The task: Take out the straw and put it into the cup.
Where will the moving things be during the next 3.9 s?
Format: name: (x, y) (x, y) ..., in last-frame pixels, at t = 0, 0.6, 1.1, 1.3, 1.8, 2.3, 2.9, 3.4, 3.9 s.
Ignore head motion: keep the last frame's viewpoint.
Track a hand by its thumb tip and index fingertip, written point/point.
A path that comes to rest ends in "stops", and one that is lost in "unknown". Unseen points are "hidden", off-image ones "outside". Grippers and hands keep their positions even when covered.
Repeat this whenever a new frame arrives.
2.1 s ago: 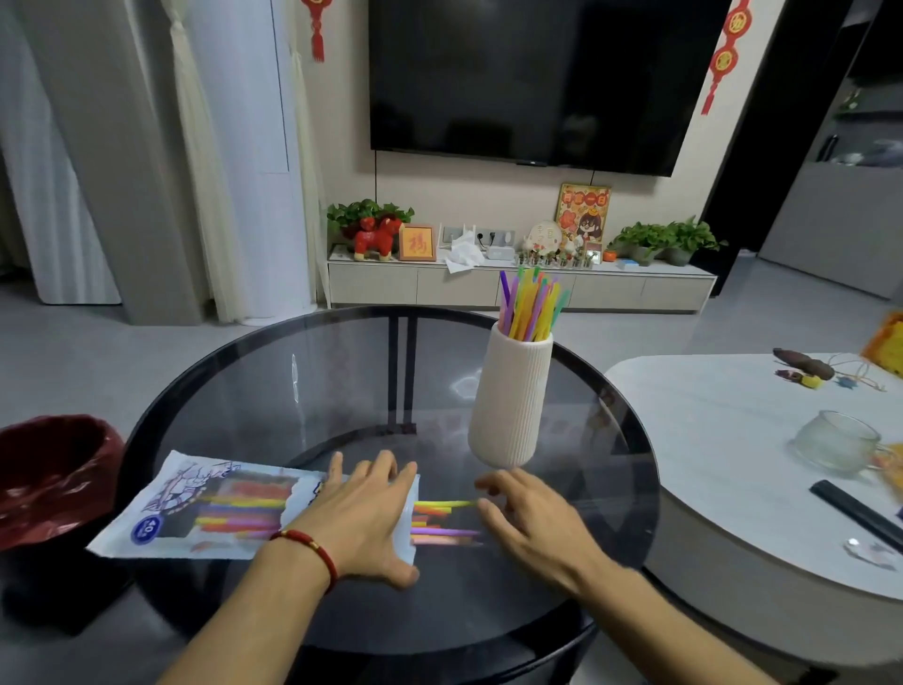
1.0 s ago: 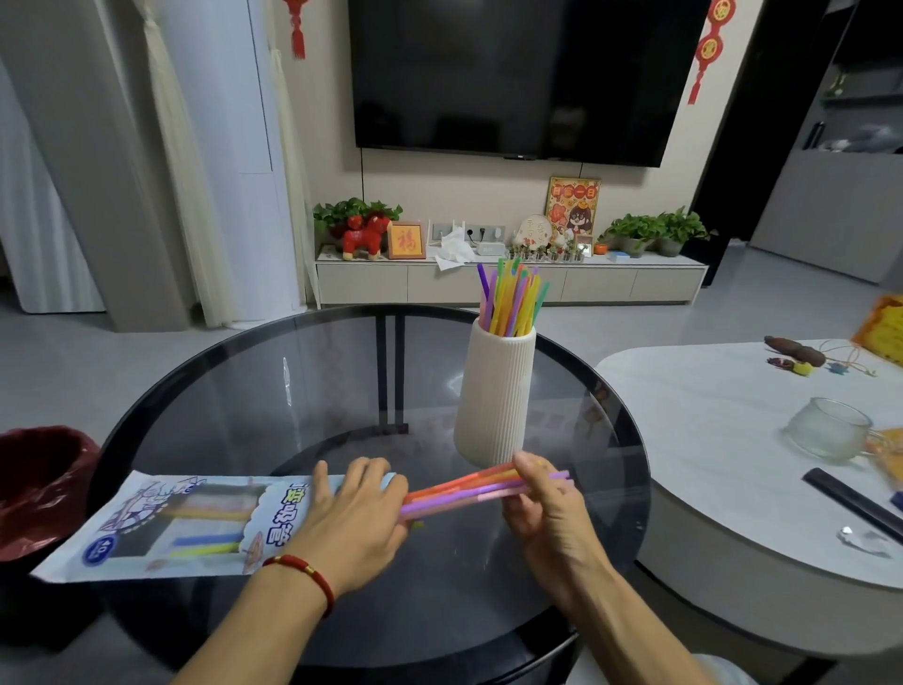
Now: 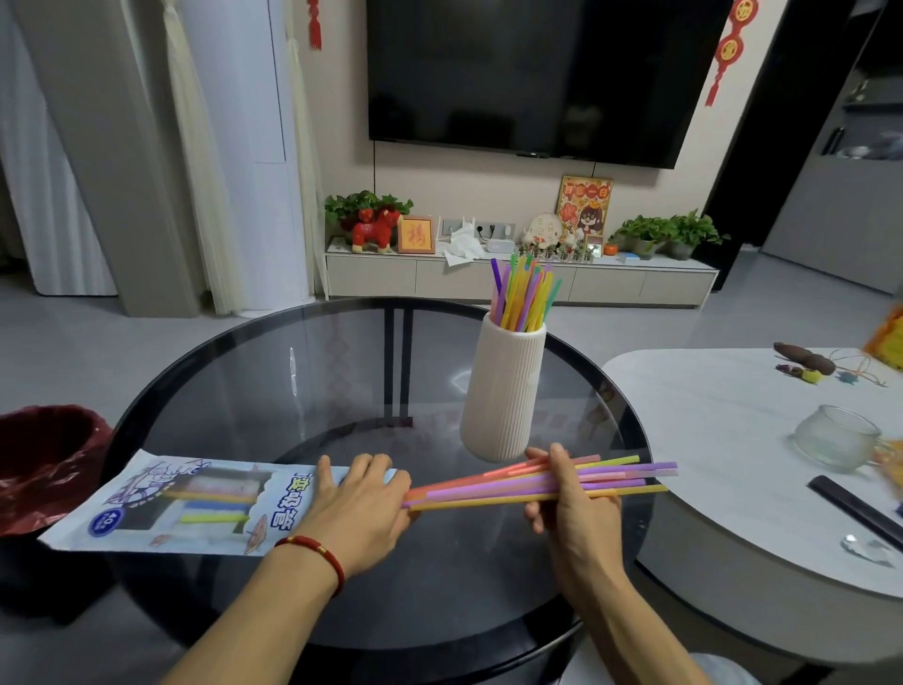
large bunch of colorful straws: (533, 483) (568, 487) (609, 401) (570, 386) (524, 424) (516, 437) (667, 248) (543, 255) (539, 256)
single red straw: hidden hidden (435, 499) (442, 501) (414, 493) stops
left hand: (411, 500)/(401, 494) (406, 491)/(407, 491) (451, 496)/(449, 474) (458, 495)/(455, 495) (414, 473)/(436, 454) (508, 537)/(511, 512) (445, 463)/(449, 418) (437, 460)/(445, 417) (435, 459)/(441, 415)
right hand: (554, 445)/(527, 455) (591, 452)/(564, 464) (600, 354)/(584, 384) (550, 348)/(545, 376) (500, 393)/(510, 413) (494, 421)/(516, 446) (629, 218)/(603, 251) (520, 261)/(536, 283) (510, 246)/(557, 207)

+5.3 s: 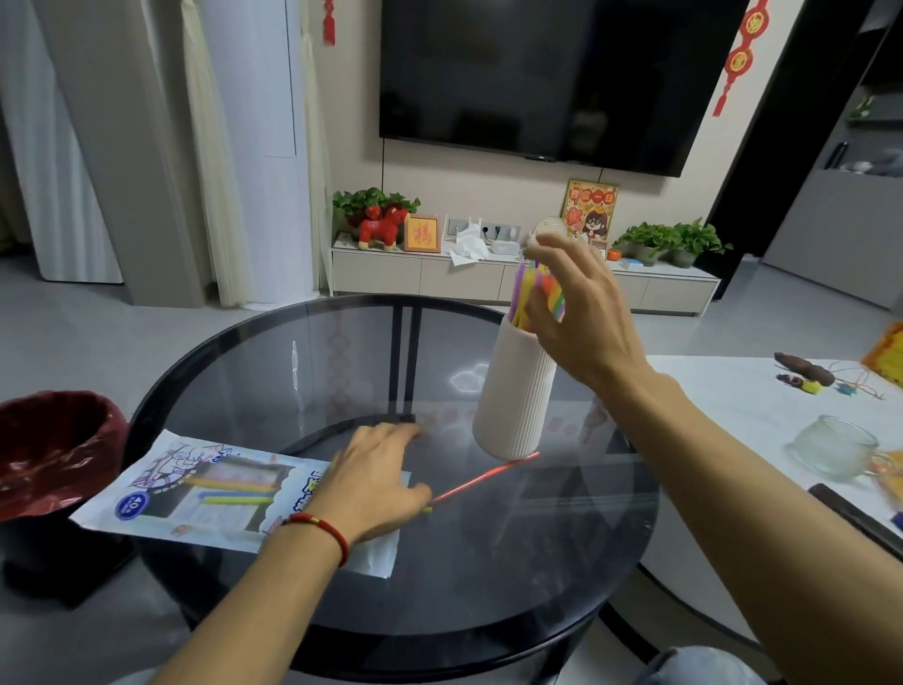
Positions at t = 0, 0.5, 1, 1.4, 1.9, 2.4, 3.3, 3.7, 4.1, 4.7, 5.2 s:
light blue plastic straw wrapper: (243, 499) (250, 495) (282, 490) (289, 478) (299, 477) (315, 363) (266, 495) stops
small bunch of colorful straws: (254, 494) (254, 494) (254, 494) (254, 494) (254, 494) (351, 442) (567, 469) (584, 404) (585, 425) (608, 252) (598, 215)
single red straw: (459, 489) (449, 495) (378, 489) (310, 483) (333, 493) hidden hidden hidden hidden hidden hidden
left hand: (427, 479)/(421, 421) (378, 592)/(394, 458) (414, 550)/(436, 440) (415, 543)/(441, 436) (420, 529)/(448, 424) (401, 462)/(482, 404) (481, 536)/(476, 415) (548, 453)/(542, 486) (494, 433)/(484, 391) (570, 339)/(533, 306) (565, 341)/(535, 312)
right hand: (534, 283)/(531, 256) (477, 489)/(475, 481) (455, 513)/(456, 505) (454, 490)/(473, 486) (462, 473)/(464, 453) (449, 459)/(421, 468) (599, 421)/(594, 412) (524, 434)/(532, 421) (537, 436)/(549, 457) (556, 281)/(556, 300) (549, 215)/(630, 107)

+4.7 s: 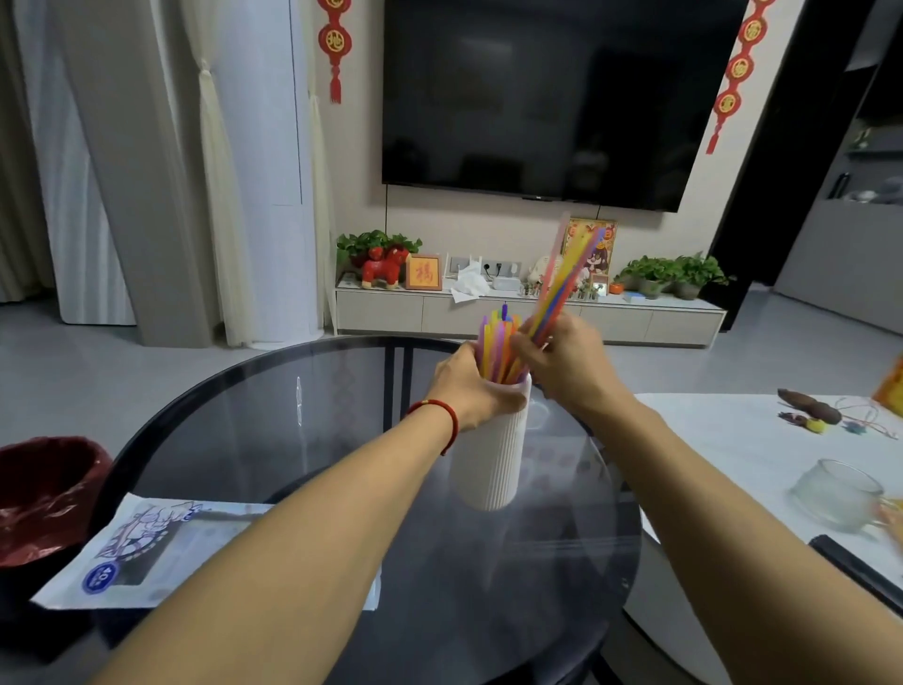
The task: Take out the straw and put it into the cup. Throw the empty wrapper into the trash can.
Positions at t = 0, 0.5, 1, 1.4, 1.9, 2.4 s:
light blue plastic straw wrapper: (209, 554) (209, 554) (209, 554) (213, 565) outside outside
small bunch of colorful straws: (546, 311) (528, 284) (497, 351) hidden hidden hidden
left hand: (533, 389)/(500, 355) (529, 391)/(502, 361) (533, 396)/(501, 361) (302, 534)/(318, 501) (20, 539)/outside outside
right hand: (516, 332)/(519, 350) (503, 270)/(571, 171) (496, 331)/(498, 290) (356, 518)/(356, 485) (77, 503)/(85, 519) (41, 482)/(30, 502)

